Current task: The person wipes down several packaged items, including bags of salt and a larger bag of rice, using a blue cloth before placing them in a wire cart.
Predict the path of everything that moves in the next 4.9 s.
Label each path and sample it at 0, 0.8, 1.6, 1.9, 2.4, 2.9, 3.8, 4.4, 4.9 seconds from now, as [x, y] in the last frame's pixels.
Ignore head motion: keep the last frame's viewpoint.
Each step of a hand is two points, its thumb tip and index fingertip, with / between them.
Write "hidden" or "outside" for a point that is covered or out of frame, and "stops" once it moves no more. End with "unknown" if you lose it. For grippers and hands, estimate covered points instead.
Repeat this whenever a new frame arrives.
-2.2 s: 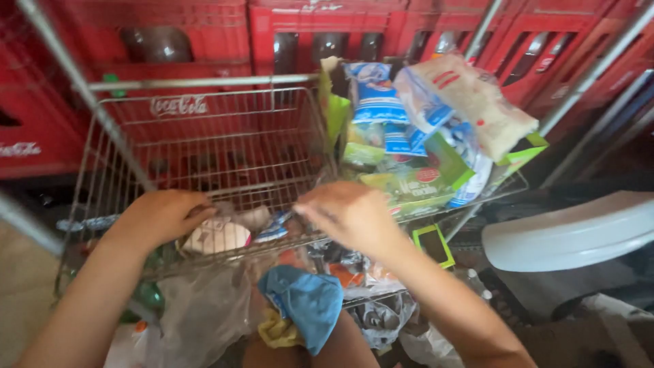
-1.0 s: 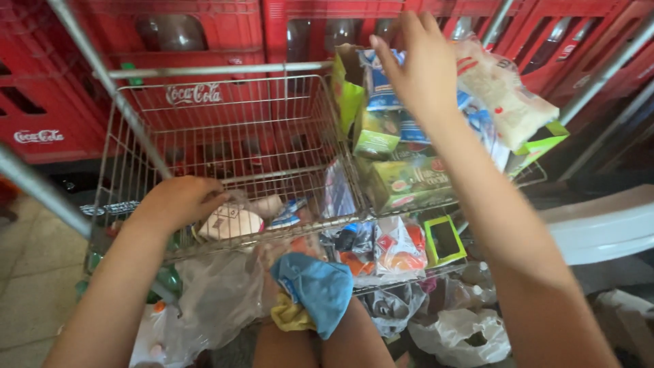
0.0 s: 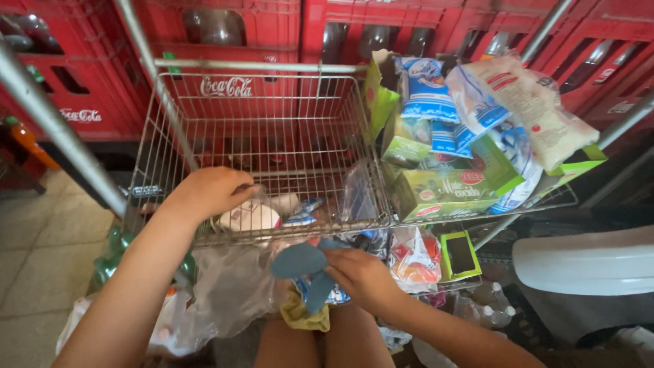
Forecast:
blue cleaning cloth: [309, 268] [378, 131] [361, 139] [362, 138] [361, 140] [364, 126] [283, 142] [260, 170] [252, 176]
blue and white Doña Sal salt bag: [424, 89] [424, 89] [406, 83] [409, 77] [411, 69] [327, 7] [228, 106] [226, 108] [216, 123]
left hand: [256, 190]/[250, 195] [273, 135]/[271, 121] [405, 49]/[402, 50] [417, 34]/[406, 45] [417, 33]/[419, 32] outside [216, 60]/[225, 54] [200, 64]/[169, 61] [203, 75]/[236, 110]
right hand: [328, 270]/[321, 253] [370, 89]/[379, 91] [342, 104]/[363, 106] [338, 111]/[358, 110] [340, 113]/[363, 116] [351, 99]/[365, 108] [257, 85]/[276, 86] [219, 133]/[245, 122] [207, 138]/[233, 130]

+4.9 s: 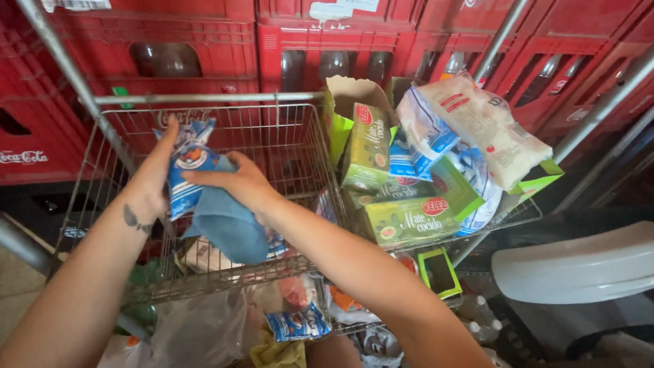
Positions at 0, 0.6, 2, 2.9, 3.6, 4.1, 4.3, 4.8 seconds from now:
blue cleaning cloth: [227, 217] [227, 221] [236, 150] [223, 149] [171, 185] [199, 168] [218, 155] [208, 168]
blue and white Doña Sal salt bag: [189, 166] [182, 161] [172, 157] [194, 135] [133, 133] [225, 115] [196, 135] [175, 139]
left hand: [176, 117]/[212, 146] [151, 121]/[177, 134] [127, 132]/[157, 136] [186, 133]/[210, 160] [91, 129]/[136, 112] [168, 121]/[207, 128] [189, 128]/[224, 142] [146, 108]/[178, 120]
right hand: [179, 183]/[208, 169] [201, 165]/[207, 169] [245, 120]/[257, 91] [228, 130]/[235, 97] [173, 196]/[163, 140] [186, 166]/[182, 115] [212, 134]/[224, 94] [197, 144]/[215, 115]

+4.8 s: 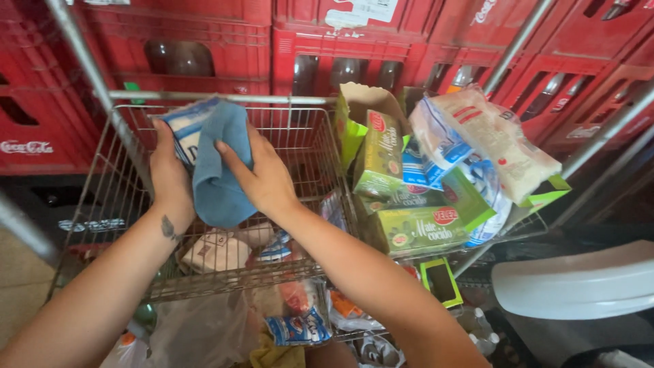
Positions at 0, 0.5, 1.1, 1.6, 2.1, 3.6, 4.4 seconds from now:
blue cleaning cloth: [222, 169] [199, 175] [234, 154] [213, 169] [222, 139] [190, 164] [230, 155]
blue and white Doña Sal salt bag: [191, 138] [173, 119] [209, 150] [163, 124] [180, 117] [167, 123] [219, 195]
left hand: [167, 107]/[195, 119] [135, 102]/[156, 96] [195, 114]/[226, 129] [110, 113]/[152, 103] [170, 116]/[231, 134] [172, 118]/[218, 137] [210, 112]/[243, 142]
right hand: [213, 144]/[230, 116] [190, 180]/[203, 123] [234, 132]/[248, 103] [201, 151]/[228, 128] [231, 148]/[227, 113] [179, 194]/[189, 125] [228, 132]/[245, 105]

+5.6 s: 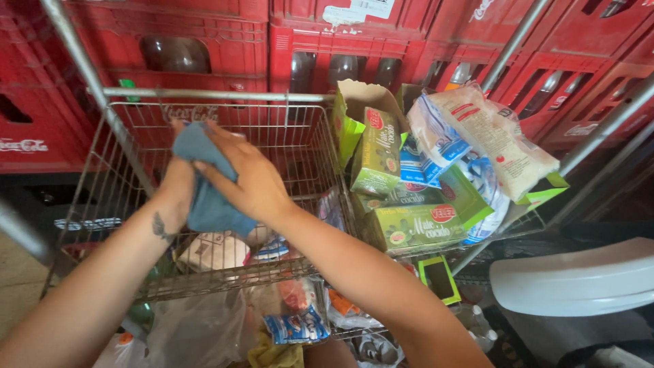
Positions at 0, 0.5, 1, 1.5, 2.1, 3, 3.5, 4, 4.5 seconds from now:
blue cleaning cloth: [212, 179] [245, 163] [260, 166] [244, 156] [211, 184] [238, 165] [204, 175] [217, 182] [225, 171]
blue and white Doña Sal salt bag: hidden [224, 195] [216, 165] [203, 160] [190, 134] [214, 184] [160, 141] [192, 138] [204, 132]
left hand: [213, 106]/[236, 137] [203, 112]/[224, 136] [181, 121]/[207, 136] [178, 106]/[208, 125] [172, 114]/[193, 120] [217, 126]/[232, 153] [143, 119]/[182, 135] [155, 109]/[198, 139] [180, 117]/[199, 146]
right hand: [195, 168]/[201, 130] [247, 135]/[252, 127] [267, 145]/[274, 136] [248, 122]/[256, 107] [198, 193]/[184, 157] [232, 150]/[229, 117] [176, 228]/[161, 159] [210, 159]/[222, 129] [238, 129]/[254, 130]

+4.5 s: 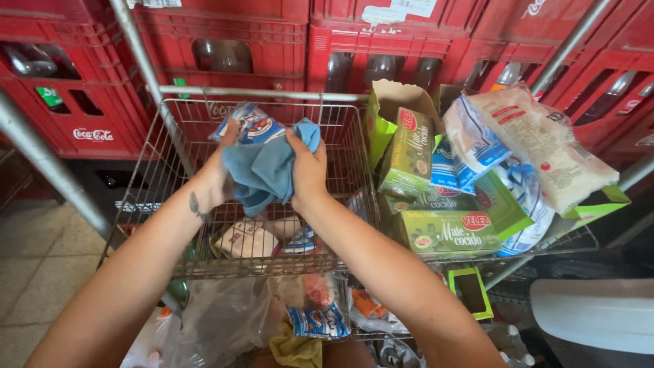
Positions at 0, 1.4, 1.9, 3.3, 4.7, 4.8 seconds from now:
blue cleaning cloth: [268, 169] [238, 175] [249, 154] [230, 158] [254, 161] [244, 170]
blue and white Doña Sal salt bag: [250, 131] [241, 127] [243, 180] [243, 121] [236, 125] [238, 124]
left hand: [230, 116]/[245, 143] [248, 127]/[258, 146] [251, 127]/[265, 147] [238, 121]/[251, 142] [223, 134]/[239, 143] [210, 127]/[226, 134]
right hand: [282, 129]/[297, 131] [221, 182]/[231, 147] [235, 153]/[241, 116] [224, 167]/[227, 133] [242, 163]/[242, 136] [235, 176]/[232, 150]

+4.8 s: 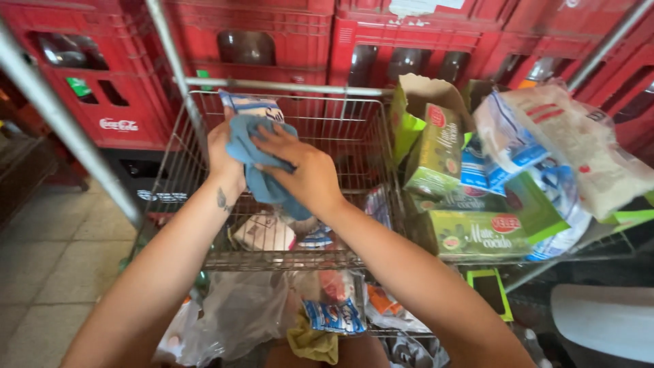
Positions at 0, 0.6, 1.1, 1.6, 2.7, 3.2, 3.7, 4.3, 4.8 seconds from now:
blue cleaning cloth: [262, 162] [311, 139] [336, 121] [325, 131] [315, 126] [272, 141] [269, 155] [266, 158] [289, 205]
blue and white Doña Sal salt bag: [255, 114] [249, 143] [315, 210] [351, 237] [362, 211] stops
blue and white salt bag: [508, 133] [508, 133] [508, 133] [508, 133] [508, 133] [508, 133] [507, 116] [507, 133] [414, 36]
left hand: [228, 117]/[243, 125] [246, 109]/[247, 122] [317, 170]/[311, 178] [358, 196]/[363, 202] [333, 219]/[340, 213] [432, 204]/[430, 190] [532, 173]/[494, 140] [523, 108]/[489, 142] outside/[396, 36]
right hand: [252, 167]/[250, 141] [323, 110]/[323, 107] [359, 93]/[354, 103] [347, 96]/[343, 104] [331, 98]/[343, 95] [270, 137]/[279, 126] [270, 158]/[273, 147] [269, 160]/[269, 146] [276, 146]/[281, 136]

